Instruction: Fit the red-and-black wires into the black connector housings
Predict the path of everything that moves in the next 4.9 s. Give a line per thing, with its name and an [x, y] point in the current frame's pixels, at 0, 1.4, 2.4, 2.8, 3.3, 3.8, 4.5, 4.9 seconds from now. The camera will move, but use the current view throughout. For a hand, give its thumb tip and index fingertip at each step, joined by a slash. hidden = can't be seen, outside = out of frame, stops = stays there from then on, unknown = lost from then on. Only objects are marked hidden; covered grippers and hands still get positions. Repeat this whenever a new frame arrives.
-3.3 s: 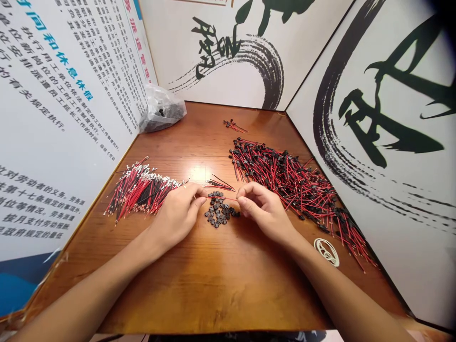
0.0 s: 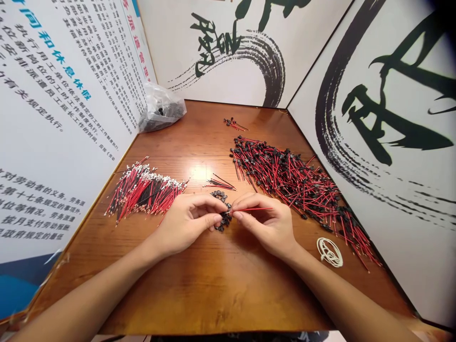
red wire: [248, 210] [245, 220] [242, 210] [227, 191] [229, 194] [228, 195] [229, 194] [232, 199]
black connector housing: [225, 214] [226, 220] [222, 211] [211, 195] [211, 198] [212, 198] [211, 198] [214, 201]
black wire: hidden hidden hidden hidden [235, 188] [244, 193] [249, 208] [237, 221]
left hand: [222, 217]/[228, 213] [225, 223]/[230, 219] [221, 213]/[224, 208] [214, 201]/[211, 195] [215, 203]/[213, 197] stops
right hand: [234, 212]/[234, 215] [233, 221]/[231, 223] [230, 209]/[230, 210] [240, 190]/[230, 187] [248, 192]/[236, 188] [252, 192]/[244, 195] [258, 212]/[261, 217] [246, 222]/[241, 227]

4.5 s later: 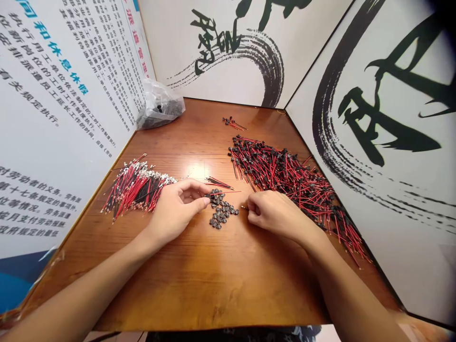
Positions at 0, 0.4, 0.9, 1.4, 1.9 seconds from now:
red wire: [227, 192] [229, 197] [235, 211] stops
black connector housing: [209, 196] [212, 199] [218, 210] [219, 212] [221, 215]
black wire: [246, 206] [234, 219] [233, 212] stops
left hand: [211, 200]/[211, 194] [212, 203]/[214, 196] [220, 215]/[222, 207] [220, 217]/[224, 210] [222, 218]/[227, 214]
right hand: [255, 210]/[258, 215] [244, 220]/[238, 224] [239, 212]/[227, 214] [239, 211]/[226, 213] [233, 213]/[224, 215]

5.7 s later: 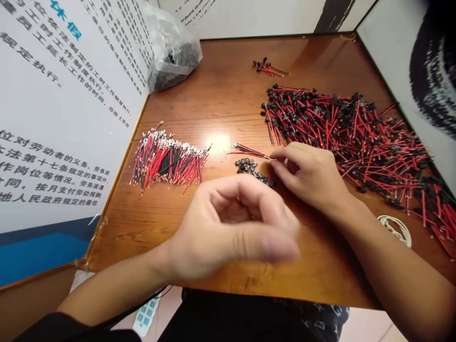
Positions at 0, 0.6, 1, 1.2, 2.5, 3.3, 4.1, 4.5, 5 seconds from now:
black wire: [253, 152] [253, 150] [253, 161] [252, 167] [291, 163] [293, 169] [294, 165] [300, 166] [296, 175]
left hand: [294, 227]/[255, 221] [241, 160]/[230, 163] [236, 160]/[236, 150] [235, 159]/[235, 161] [235, 194]/[238, 193] [251, 189]/[253, 182] [252, 186]/[259, 176] [257, 183]/[259, 178] [259, 179]/[259, 185]
right hand: [276, 161]/[270, 165] [275, 157]/[273, 162] [273, 165]/[270, 172] [268, 168]/[266, 175] [263, 169]/[263, 171] [262, 179]/[262, 181] [264, 174]/[263, 175] [267, 175]/[268, 175] [270, 179]/[271, 179]

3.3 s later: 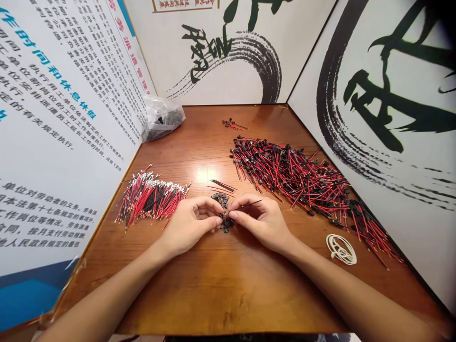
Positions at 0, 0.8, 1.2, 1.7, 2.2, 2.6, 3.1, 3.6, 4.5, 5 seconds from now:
black wire: [248, 204] [247, 202] [250, 203] [247, 210] [245, 213] [248, 215] [247, 215] [244, 221] [249, 216] [241, 205]
black connector housing: [222, 217] [223, 214] [225, 212] [226, 213] [227, 215] [227, 215] [227, 218] [225, 221] [224, 216] [218, 206]
left hand: [223, 222]/[224, 215] [223, 219]/[229, 211] [226, 217]/[229, 212] [226, 213]/[229, 218] [227, 213]/[231, 221] [227, 214]/[231, 224] [228, 222]/[233, 217] [224, 223]/[230, 223] [223, 218]/[227, 218] [220, 209]/[224, 209]
right hand: [229, 213]/[230, 214] [229, 209]/[230, 210] [231, 210]/[233, 210] [233, 213]/[233, 213] [233, 214]/[235, 218] [233, 217]/[235, 220] [233, 216]/[235, 218] [228, 223]/[233, 227] [238, 198]/[237, 201] [236, 197]/[237, 198]

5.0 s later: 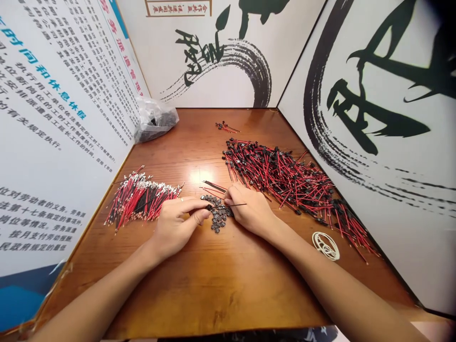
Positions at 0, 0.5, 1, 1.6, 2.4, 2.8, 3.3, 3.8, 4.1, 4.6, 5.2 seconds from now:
black wire: [230, 205] [226, 203] [226, 202] [224, 196] [222, 198] [234, 218] [236, 221] [236, 217] [238, 217] [236, 218] [234, 220]
black connector housing: [209, 207] [207, 203] [207, 204] [205, 203] [209, 209] [215, 218] [216, 220] [215, 220] [216, 219] [216, 220] [216, 225]
red wire: [213, 192] [213, 192] [219, 189] [216, 191] [227, 209] [238, 203] [238, 207] [237, 209] [237, 207] [238, 212] [235, 217]
left hand: [210, 210]/[214, 210] [207, 205]/[212, 205] [207, 206]/[211, 209] [205, 204]/[211, 207] [213, 213]/[218, 219] [219, 222]/[223, 227] [218, 224]/[223, 227] [219, 224]/[222, 229] [219, 225]/[221, 231] [219, 225]/[221, 230] [221, 231]/[219, 239]
right hand: [227, 198]/[228, 200] [228, 196]/[228, 199] [233, 200]/[234, 206] [229, 200]/[231, 201] [218, 211]/[218, 210] [227, 208]/[228, 209] [228, 212]/[226, 215] [228, 215]/[225, 217] [228, 212]/[227, 215] [225, 216]/[225, 218] [219, 222]/[220, 227]

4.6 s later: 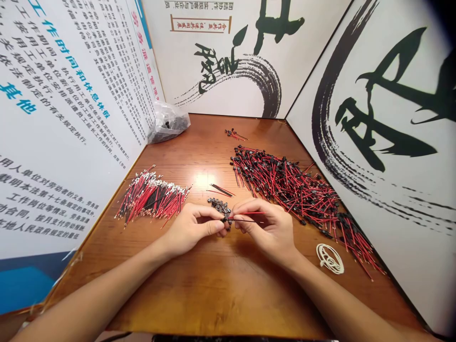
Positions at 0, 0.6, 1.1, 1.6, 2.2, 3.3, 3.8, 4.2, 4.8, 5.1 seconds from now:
black wire: [244, 220] [243, 222] [235, 207] hidden hidden hidden hidden hidden hidden hidden
red wire: [248, 214] [243, 219] [236, 207] hidden hidden hidden hidden hidden hidden hidden
red wire: hidden hidden hidden hidden [224, 192] [221, 203] [230, 214] [242, 202] [242, 202] [241, 206]
left hand: [227, 226]/[228, 231] [229, 231]/[226, 239] [222, 220]/[221, 225] [216, 206]/[213, 214] [214, 212]/[215, 220] [209, 198]/[207, 207] [228, 212]/[218, 223] [213, 208]/[214, 212] stops
right hand: [235, 217]/[234, 219] [228, 223]/[228, 227] [240, 207]/[238, 208] [252, 195]/[251, 201] [238, 197]/[236, 198] [237, 202]/[235, 207] [221, 216]/[224, 217] [229, 208]/[233, 209] stops

